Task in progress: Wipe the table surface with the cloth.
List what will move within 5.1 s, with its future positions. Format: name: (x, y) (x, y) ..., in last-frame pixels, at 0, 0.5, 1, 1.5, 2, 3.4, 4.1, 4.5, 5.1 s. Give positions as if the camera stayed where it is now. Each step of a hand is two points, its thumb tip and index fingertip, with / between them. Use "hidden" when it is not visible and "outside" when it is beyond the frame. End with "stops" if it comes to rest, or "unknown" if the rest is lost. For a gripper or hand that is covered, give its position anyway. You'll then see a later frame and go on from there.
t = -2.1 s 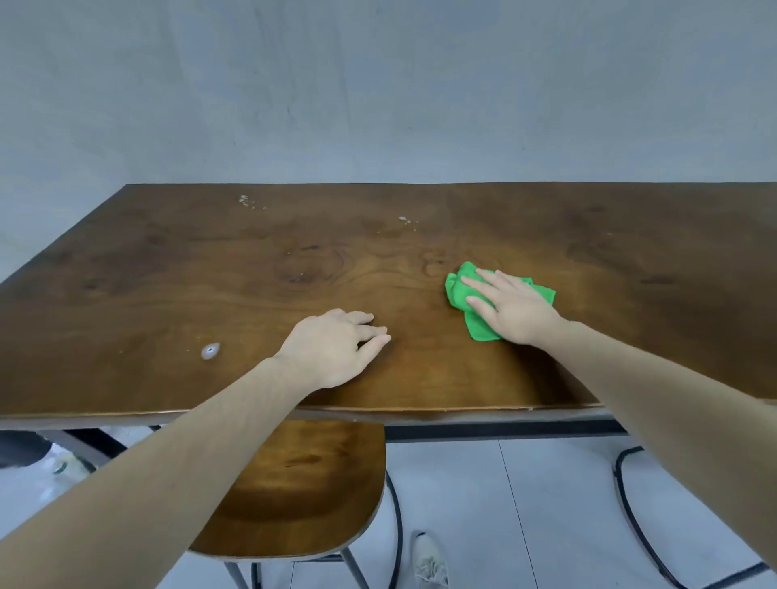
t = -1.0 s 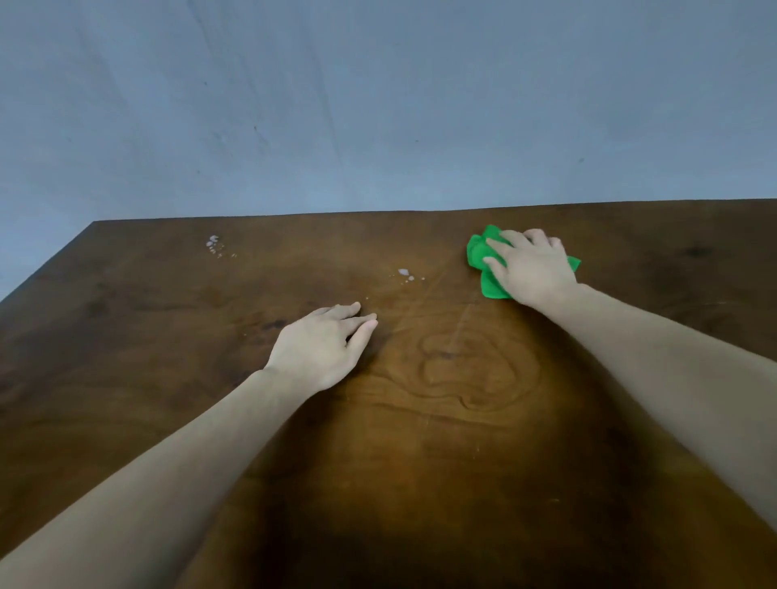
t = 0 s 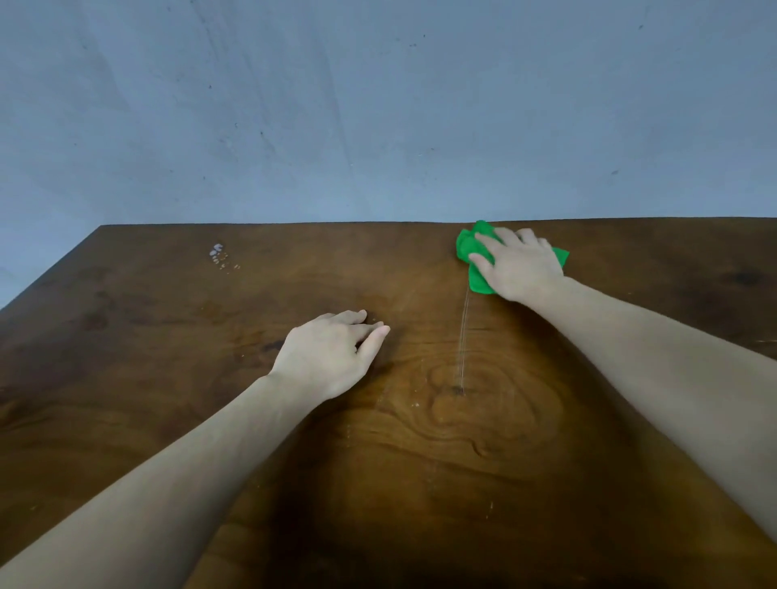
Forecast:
green cloth: (500, 257) (416, 285) (470, 237) (379, 303) (462, 295) (403, 499) outside outside outside
left hand: (386, 327)/(381, 323) (384, 334)/(383, 325) (386, 335)/(384, 324) (354, 364)/(361, 342) (325, 420)/(342, 389) outside/(232, 557) outside/(148, 581) outside/(134, 586) outside/(134, 577)
right hand: (474, 252)/(481, 234) (394, 299)/(380, 277) (447, 235)/(448, 221) (357, 320)/(342, 294) (454, 299)/(452, 271) (358, 510)/(366, 449) outside outside outside

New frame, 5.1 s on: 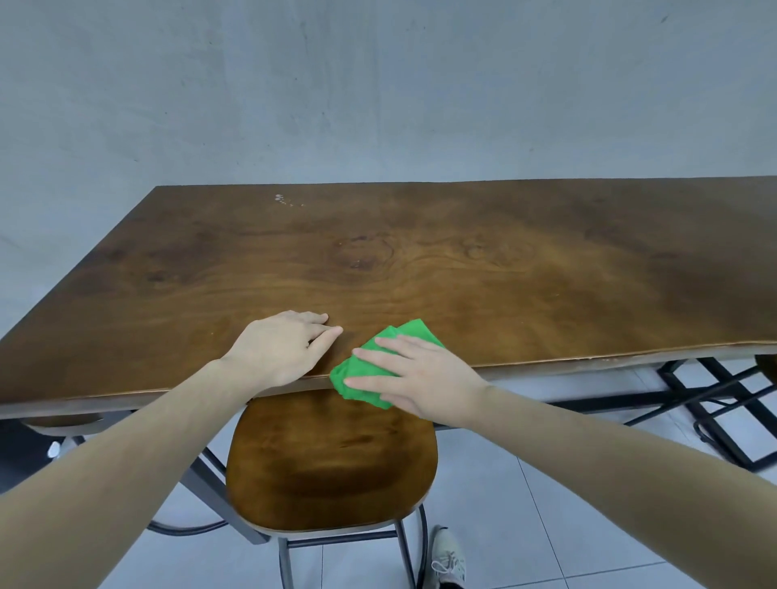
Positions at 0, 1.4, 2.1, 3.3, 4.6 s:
green cloth: (386, 363) (400, 249) (390, 221) (378, 192) (306, 201)
left hand: (338, 329)/(338, 326) (328, 270)/(326, 274) (336, 229)/(332, 235) (335, 219)/(330, 224) (283, 221)/(280, 229)
right hand: (384, 396)/(352, 374) (378, 242)/(372, 232) (380, 212)/(374, 206) (357, 193)/(351, 186) (291, 207)/(286, 199)

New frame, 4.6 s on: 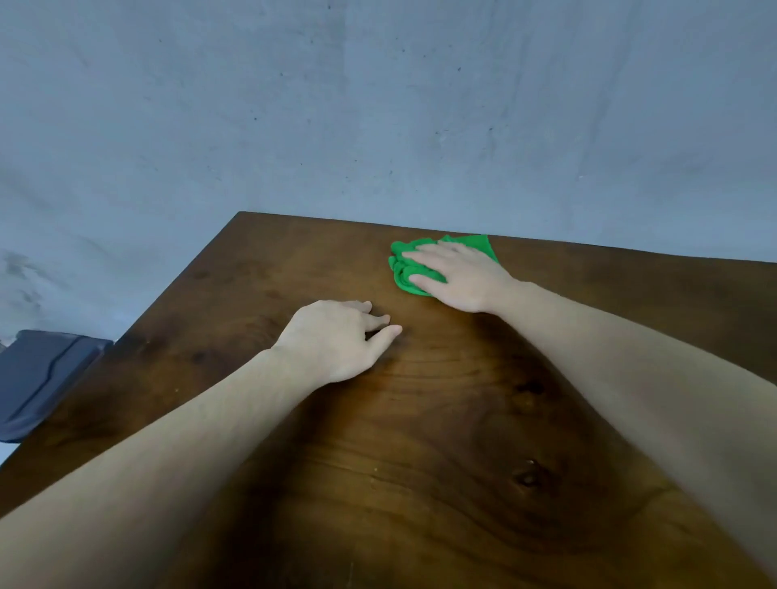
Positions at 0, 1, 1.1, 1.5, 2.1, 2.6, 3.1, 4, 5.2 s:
green cloth: (439, 264) (440, 394) (441, 408) (474, 331) outside (480, 546) outside outside outside
left hand: (403, 323)/(393, 316) (369, 373)/(376, 356) (370, 388)/(378, 370) (355, 440)/(364, 409) (346, 518)/(347, 469) outside outside outside (83, 553)/(151, 490)
right hand: (415, 275)/(409, 252) (410, 432)/(389, 382) (414, 449)/(393, 395) (428, 331)/(436, 296) outside/(387, 569) (399, 580)/(395, 488) outside outside outside/(175, 501)

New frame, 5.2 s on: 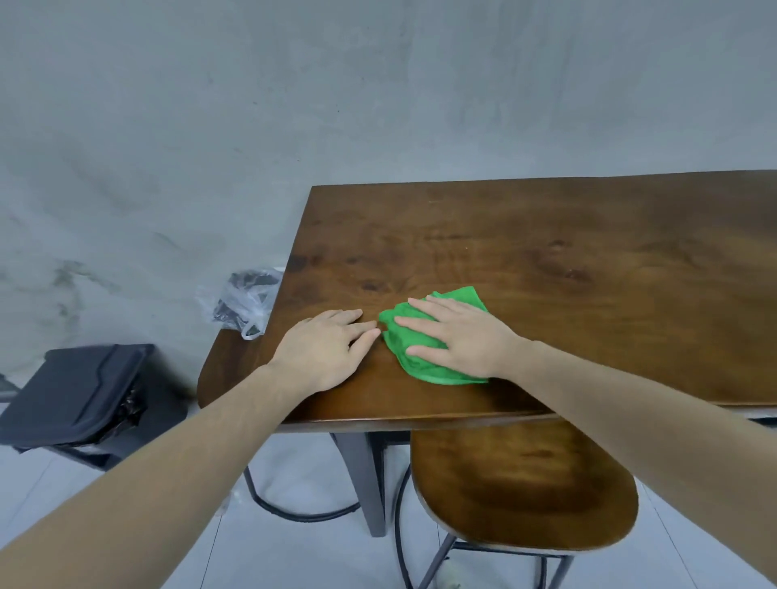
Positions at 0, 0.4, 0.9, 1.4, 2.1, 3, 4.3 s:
green cloth: (439, 336) (465, 256) (451, 295) (457, 210) (440, 218) (428, 197) (480, 211)
left hand: (375, 329)/(375, 319) (382, 293)/(382, 288) (388, 270)/(386, 267) (395, 243)/(390, 249) (389, 230)/(381, 235) (391, 233)/(382, 237) (392, 251)/(384, 257)
right hand: (412, 348)/(397, 316) (436, 249)/(434, 234) (440, 327)/(413, 298) (430, 207)/(437, 195) (435, 231)/(418, 221) (425, 206)/(417, 196) (466, 223)/(467, 226)

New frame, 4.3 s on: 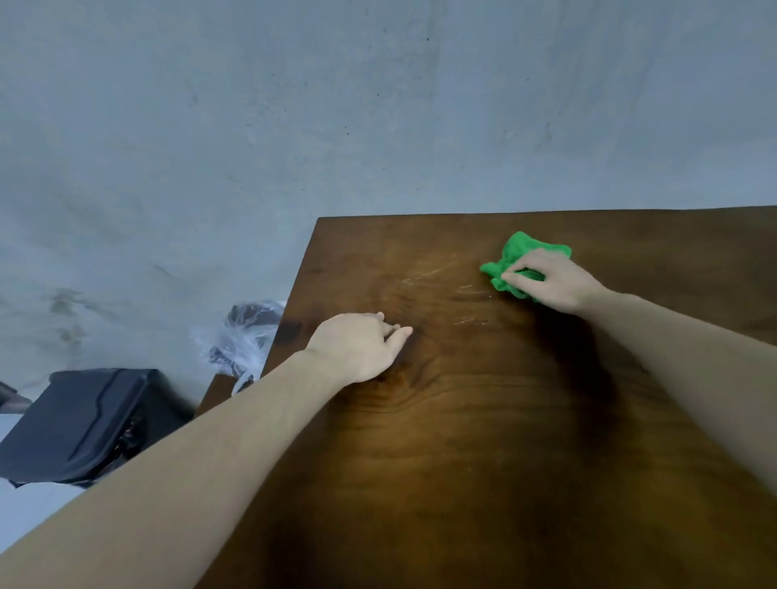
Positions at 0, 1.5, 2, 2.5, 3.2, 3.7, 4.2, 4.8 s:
green cloth: (524, 264) (426, 336) (453, 331) (426, 310) (483, 330) (469, 257) (465, 252) (427, 370)
left hand: (408, 328)/(399, 325) (392, 312)/(399, 307) (444, 308)/(443, 289) (440, 235)/(422, 247) (437, 302)/(422, 309) (366, 300)/(364, 292) (350, 291)/(354, 294) (334, 366)/(343, 348)
right hand: (505, 279)/(506, 280) (437, 274)/(416, 290) (461, 247)/(439, 255) (454, 318)/(461, 319) (440, 329)/(441, 293) (429, 252)/(446, 231) (458, 251)/(461, 231) (394, 395)/(377, 353)

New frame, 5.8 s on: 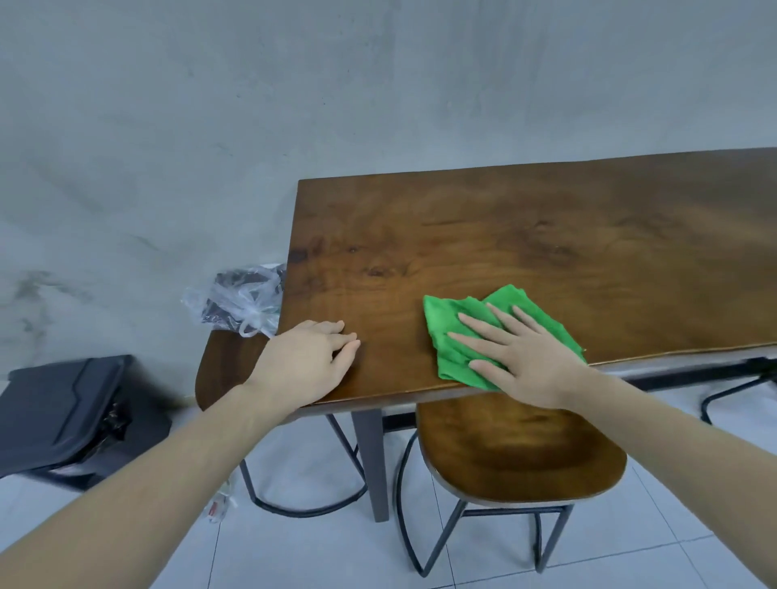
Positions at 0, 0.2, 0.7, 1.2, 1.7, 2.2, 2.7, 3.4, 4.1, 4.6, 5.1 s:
green cloth: (495, 339) (451, 373) (467, 367) (291, 382) (305, 386) (317, 276) (327, 218) (366, 191) (354, 198) (332, 191) (304, 207)
left hand: (355, 341)/(358, 331) (348, 363)/(349, 354) (315, 391)/(316, 371) (217, 403)/(223, 376) (191, 408)/(209, 387) (250, 296)/(262, 299) (290, 262)/(289, 258) (299, 233)/(301, 226) (300, 240)/(296, 230) (300, 237)/(294, 224) (284, 236)/(300, 247)
right hand: (474, 361)/(448, 334) (439, 411)/(404, 382) (476, 401)/(441, 370) (272, 429)/(252, 404) (316, 410)/(291, 386) (289, 285)/(290, 262) (306, 227)/(307, 214) (341, 195)/(352, 185) (348, 207)/(346, 196) (318, 202)/(317, 186) (286, 199)/(294, 198)

